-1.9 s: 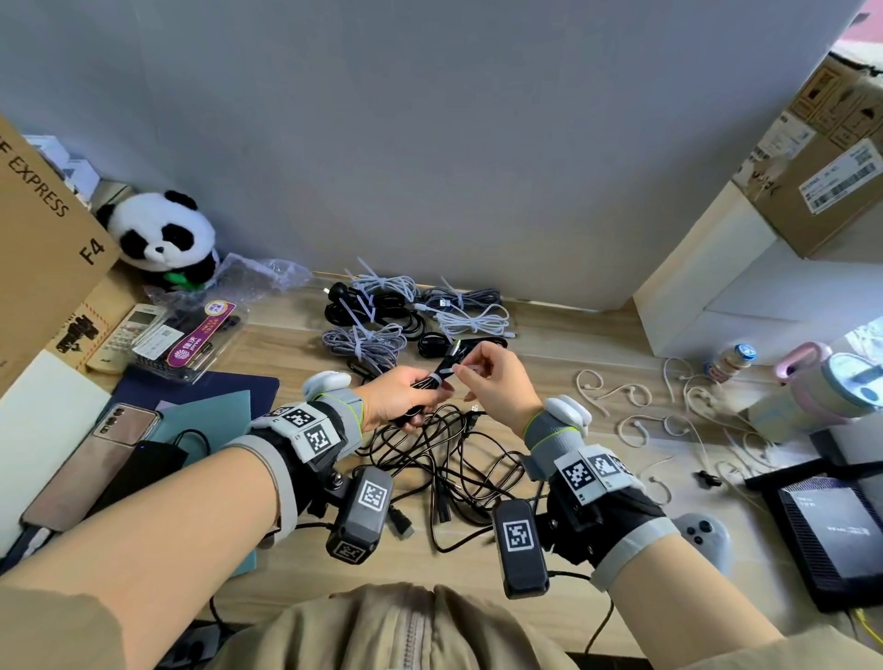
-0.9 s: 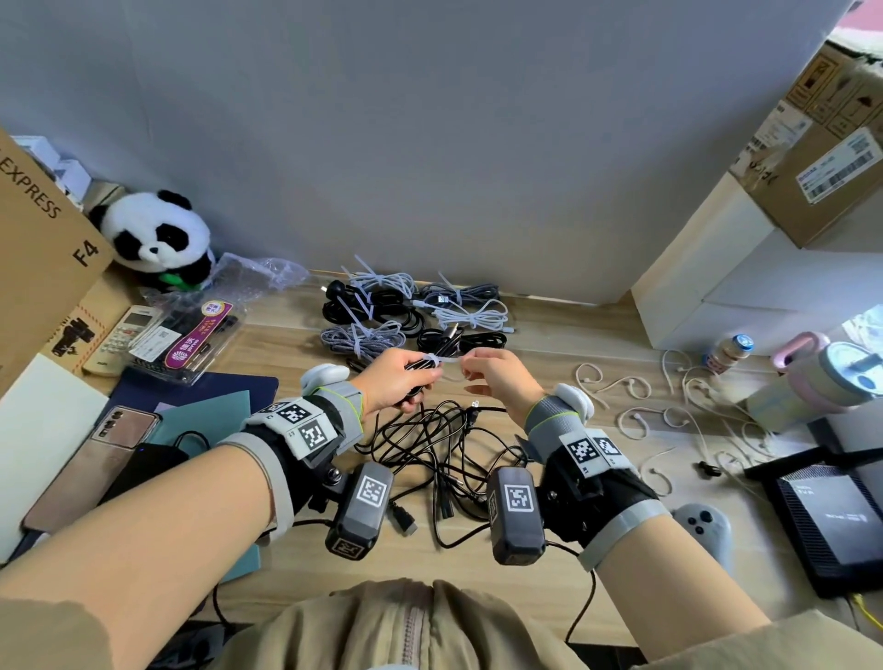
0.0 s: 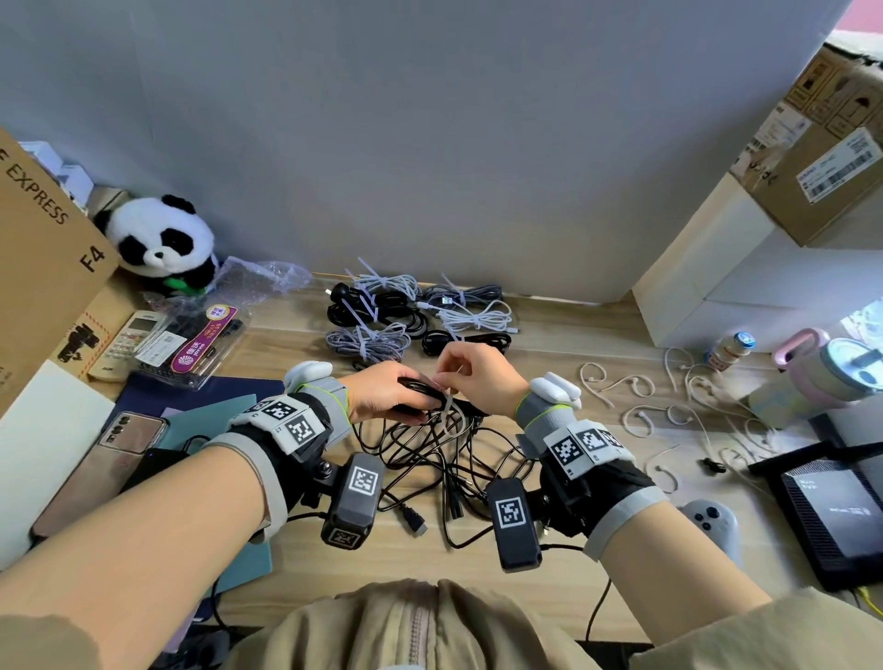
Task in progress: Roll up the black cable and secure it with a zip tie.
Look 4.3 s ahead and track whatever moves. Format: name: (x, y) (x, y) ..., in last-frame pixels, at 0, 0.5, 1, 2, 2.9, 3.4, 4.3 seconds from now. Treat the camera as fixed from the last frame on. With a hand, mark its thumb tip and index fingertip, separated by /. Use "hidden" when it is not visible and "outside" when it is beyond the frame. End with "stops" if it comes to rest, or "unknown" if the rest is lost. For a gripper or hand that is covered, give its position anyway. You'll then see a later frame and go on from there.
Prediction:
black cable: (435, 395) (442, 427) (448, 376) (453, 357) stops
white zip tie: (450, 412) (447, 418) (442, 362) (447, 351) stops
black cable: (462, 459) (462, 459) (462, 459) (462, 459) (450, 446) (448, 426) (511, 326)
left hand: (436, 404)/(445, 394) (429, 425)/(445, 419) (428, 387)/(433, 360) (430, 365)/(408, 350) (411, 432)/(411, 418) (428, 380)/(443, 386) (478, 377)/(471, 384)
right hand: (437, 376)/(442, 378) (465, 369)/(467, 381) (471, 372)/(469, 381) (498, 361)/(489, 367) (449, 456)/(453, 470) (472, 398)/(468, 392) (501, 299)/(499, 323)

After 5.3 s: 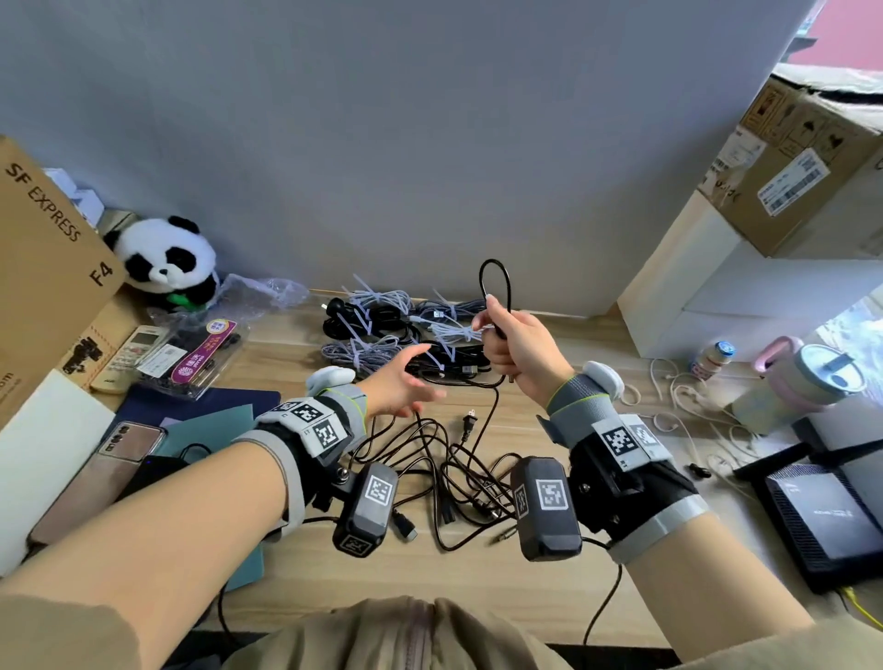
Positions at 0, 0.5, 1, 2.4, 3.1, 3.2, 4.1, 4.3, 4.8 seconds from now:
black cable: (497, 336) (475, 369) (532, 287) (477, 341) (467, 374) (469, 373) (513, 409) (533, 416) (531, 416)
white zip tie: (647, 473) (647, 473) (647, 473) (647, 473) (647, 473) (647, 473) (647, 473) (647, 473) (590, 428)
left hand: (445, 390)/(436, 351) (462, 356)/(453, 355) (480, 382)/(478, 364) (440, 360)/(450, 375) (472, 385)/(476, 370) (474, 394)/(480, 381) (543, 414)/(516, 428) (556, 392)/(534, 426) (537, 394)/(533, 425)
right hand: (486, 297)/(478, 327) (460, 395)/(474, 389) (515, 255)/(534, 294) (450, 331)/(457, 353) (454, 348)/(430, 367) (455, 352)/(436, 373) (587, 433)/(589, 442) (613, 467)/(636, 471) (587, 437)/(578, 447)

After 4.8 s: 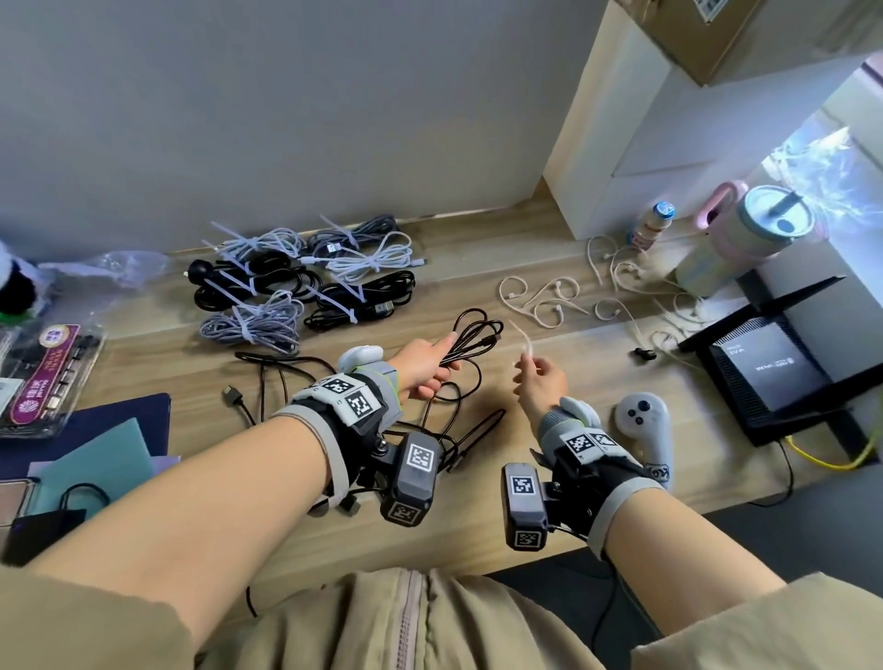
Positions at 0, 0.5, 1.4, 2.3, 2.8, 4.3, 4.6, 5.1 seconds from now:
black cable: (458, 348) (419, 365) (306, 350) (331, 359) (328, 360) (327, 360) (327, 372) (357, 385)
white zip tie: (526, 343) (414, 316) (301, 298) (317, 338) (314, 338) (317, 337) (321, 339) (349, 370)
left hand: (455, 327)/(455, 366) (424, 345)/(407, 384) (298, 331)/(302, 372) (319, 334)/(329, 370) (314, 335)/(328, 370) (310, 344)/(321, 370) (315, 355)/(320, 375) (336, 368)/(346, 374)
right hand: (524, 353)/(515, 367) (430, 345)/(422, 366) (291, 308)/(304, 354) (324, 339)/(341, 363) (320, 340)/(336, 366) (317, 334)/(311, 363) (312, 341)/(309, 370) (317, 356)/(325, 357)

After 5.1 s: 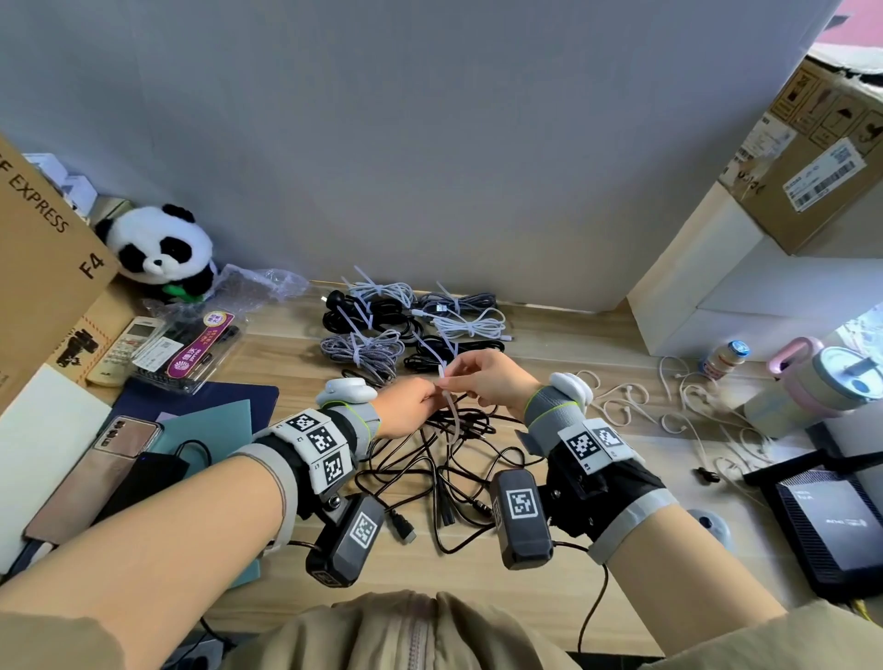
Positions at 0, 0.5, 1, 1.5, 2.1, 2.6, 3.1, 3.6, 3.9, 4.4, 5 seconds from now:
black cable: (453, 419) (464, 426) (461, 419) (462, 419) (454, 408) (438, 370) (436, 372) (431, 372) (435, 378) (439, 387) (441, 386)
white zip tie: (451, 403) (460, 393) (460, 382) (462, 367) (457, 368) (449, 337) (455, 360) (446, 361) (449, 370) (447, 383) (456, 383)
left hand: (442, 398)/(444, 407) (460, 407)/(445, 429) (468, 383)/(431, 416) (458, 402)/(430, 417) (458, 387)/(435, 413) (447, 388)/(443, 391) (442, 371)/(446, 388) (438, 387)/(431, 386) (442, 393)/(445, 401) (435, 404)/(441, 408) (446, 389)/(453, 401)
right hand: (437, 381)/(446, 384) (450, 372)/(454, 382) (449, 376)/(463, 380) (458, 352)/(465, 364) (453, 352)/(457, 367) (467, 338)/(461, 352) (461, 350)/(472, 365) (452, 350)/(461, 360) (452, 360)/(463, 369) (449, 371)/(460, 381) (467, 378)/(464, 394)

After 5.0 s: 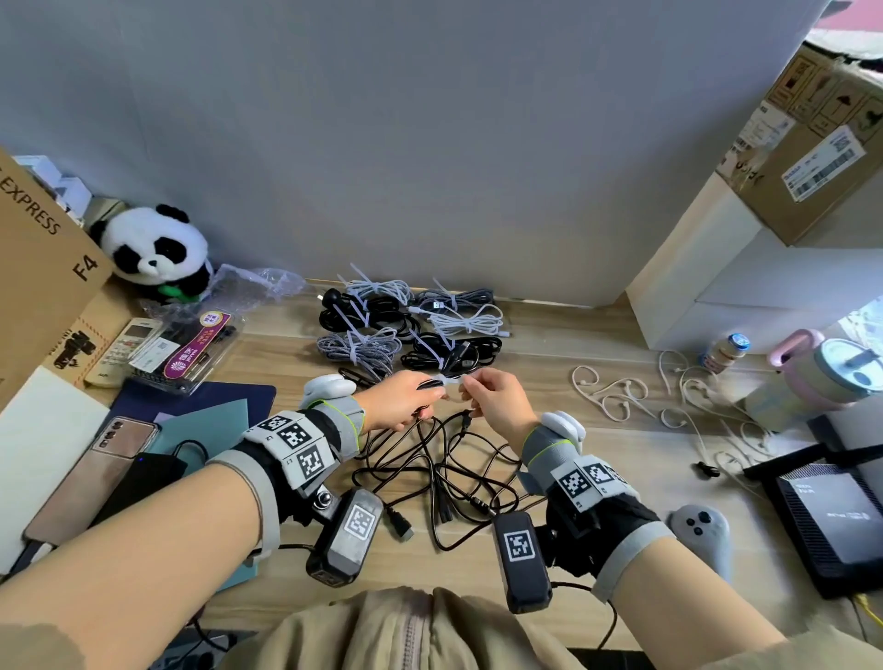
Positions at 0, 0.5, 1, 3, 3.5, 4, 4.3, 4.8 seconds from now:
black cable: (435, 384) (444, 396) (446, 411) (448, 357) (450, 365) stops
white zip tie: (450, 381) (444, 391) (449, 416) (446, 353) stops
thick black cable: (390, 448) (390, 448) (390, 448) (390, 448) (390, 448) (395, 442) (410, 444) (454, 405)
left hand: (440, 387)/(447, 399) (446, 403)/(442, 416) (437, 411)/(439, 408) (426, 367)/(426, 360) (399, 393)/(412, 396) (387, 449)/(399, 456) (393, 452)/(397, 445) (408, 405)/(416, 426)
right hand: (462, 376)/(458, 392) (449, 369)/(455, 379) (443, 396)/(447, 397) (473, 360)/(474, 357) (476, 388)/(469, 390) (458, 500)/(465, 503) (446, 431)/(442, 445) (476, 353)/(467, 367)

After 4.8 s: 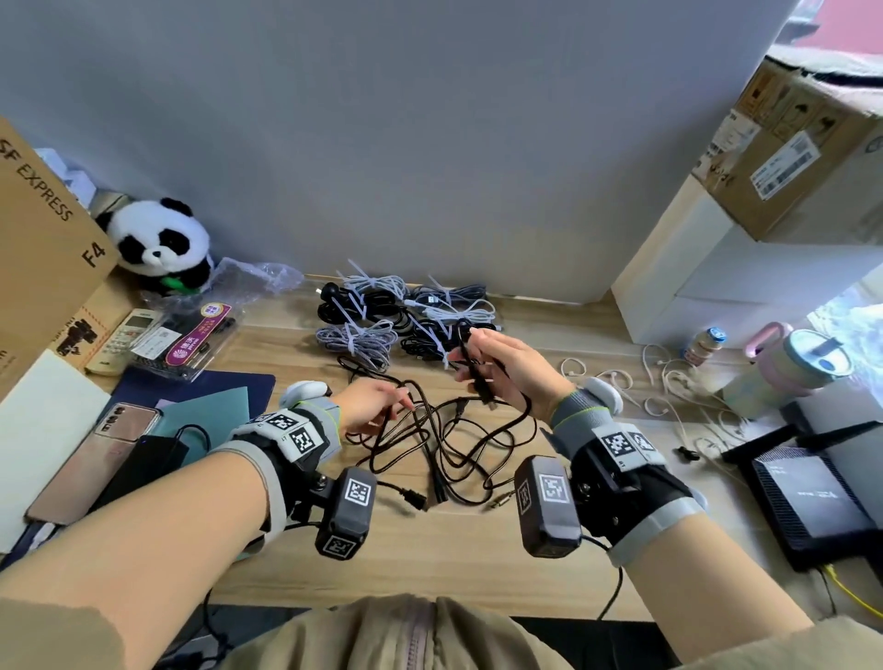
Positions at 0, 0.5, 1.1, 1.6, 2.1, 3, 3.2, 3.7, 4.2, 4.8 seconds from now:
thick black cable: (448, 394) (422, 380) (474, 370) (490, 354) (477, 401) (479, 341) (490, 340) (483, 374) (474, 388) (467, 388)
left hand: (406, 386)/(414, 406) (406, 324)/(415, 346) (437, 350)/(447, 363) (437, 388)/(427, 383) (435, 402)/(435, 396) (434, 336)/(443, 351) (444, 342)/(455, 357) (472, 367)/(477, 370) (488, 411)/(480, 410) (482, 390)/(472, 390)
right hand: (471, 333)/(463, 346) (454, 450)/(477, 441) (462, 324)/(462, 356) (465, 332)/(485, 337) (436, 411)/(455, 412) (451, 340)/(455, 333) (467, 333)/(463, 319) (457, 339)/(471, 342) (489, 324)/(478, 341) (541, 387)/(540, 383)

